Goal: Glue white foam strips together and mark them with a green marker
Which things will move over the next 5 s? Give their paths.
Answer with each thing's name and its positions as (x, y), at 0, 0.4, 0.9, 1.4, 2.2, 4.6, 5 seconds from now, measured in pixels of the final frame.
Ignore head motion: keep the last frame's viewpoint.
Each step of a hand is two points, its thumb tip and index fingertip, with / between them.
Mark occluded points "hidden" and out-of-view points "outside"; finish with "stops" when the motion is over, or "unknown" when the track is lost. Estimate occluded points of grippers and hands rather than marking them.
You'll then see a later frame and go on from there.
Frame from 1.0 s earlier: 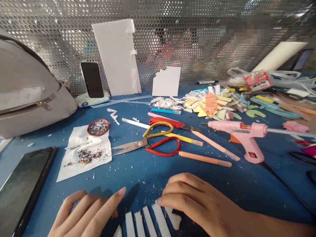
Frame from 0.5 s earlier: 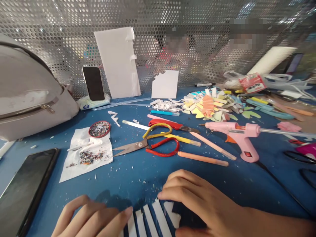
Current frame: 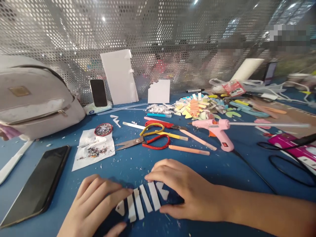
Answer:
white foam strip: (154, 196) (153, 201) (152, 209) (154, 214) (143, 194) (152, 194) (152, 194)
right hand: (161, 212)/(146, 180) (163, 222)/(147, 194) outside (169, 236)/(154, 232) (175, 178)/(162, 167) (166, 169)/(157, 157) (168, 165)/(161, 168)

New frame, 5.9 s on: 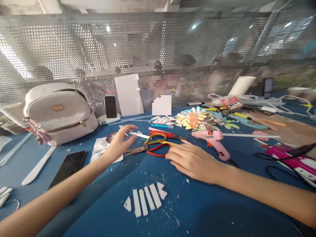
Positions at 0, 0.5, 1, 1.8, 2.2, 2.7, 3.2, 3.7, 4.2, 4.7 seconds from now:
scissors with red and yellow handles: (148, 147) (147, 145) (177, 126) (159, 125) (163, 120) (165, 125) (175, 145) (177, 152) (174, 164) (169, 156)
left hand: (138, 135)/(138, 130) (141, 117)/(141, 116) (133, 113)/(134, 112) (132, 116)/(132, 116) (145, 123)/(146, 122) (151, 138)/(150, 135) (126, 174)/(124, 173) (121, 193)/(125, 197) (120, 200)/(126, 204) (122, 191)/(127, 197)
right hand: (172, 160)/(168, 161) (162, 145)/(154, 142) (174, 129)/(174, 131) (154, 130)/(153, 129) (150, 123)/(149, 120) (151, 132)/(157, 130) (165, 163)/(172, 153) (171, 171)/(175, 160) (172, 185)/(176, 171) (169, 178)/(173, 167)

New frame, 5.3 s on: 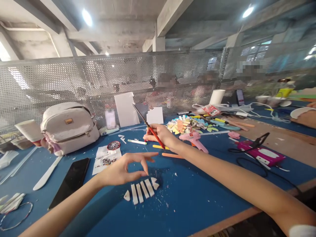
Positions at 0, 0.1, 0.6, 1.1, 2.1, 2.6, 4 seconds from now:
scissors with red and yellow handles: (150, 128) (149, 129) (155, 133) (158, 150) (150, 155) (150, 153) (146, 157)
left hand: (146, 173)/(147, 177) (148, 177)/(149, 182) (132, 155)/(133, 158) (132, 161)/(133, 164) (135, 168)/(133, 170) (134, 165)/(133, 168) (133, 151)/(134, 154)
right hand: (142, 140)/(148, 134) (141, 140)/(147, 134) (150, 133)/(158, 144) (151, 155)/(164, 158) (145, 161)/(158, 167) (144, 158)/(158, 162) (145, 151)/(144, 153)

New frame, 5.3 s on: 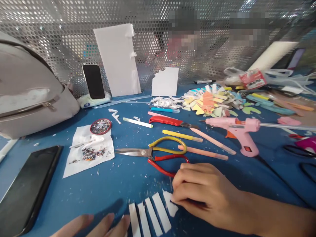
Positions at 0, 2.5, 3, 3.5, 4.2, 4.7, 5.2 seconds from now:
right hand: (176, 193)/(178, 203) (180, 197)/(180, 204) (179, 194)/(177, 200) (178, 196)/(176, 202) (180, 200)/(179, 209) (178, 198)/(178, 205) (177, 195)/(176, 203)

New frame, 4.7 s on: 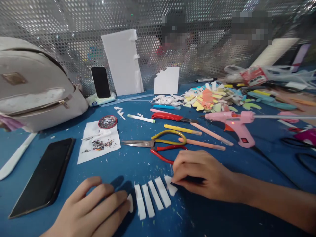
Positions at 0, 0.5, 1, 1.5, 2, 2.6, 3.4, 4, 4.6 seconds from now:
left hand: (117, 206)/(129, 202) (112, 214)/(126, 206) (109, 220)/(127, 207) (111, 216)/(127, 206) (112, 221)/(129, 209) (117, 219)/(125, 211) (116, 215)/(126, 208) (114, 218)/(129, 209) (116, 215)/(129, 207)
right hand: (178, 179)/(177, 184) (177, 176)/(176, 183) (177, 175)/(176, 182) (177, 177)/(179, 184) (177, 197)/(162, 189) (137, 223)/(131, 210) (138, 220)/(132, 209) (138, 220)/(133, 209) (144, 199)/(149, 195)

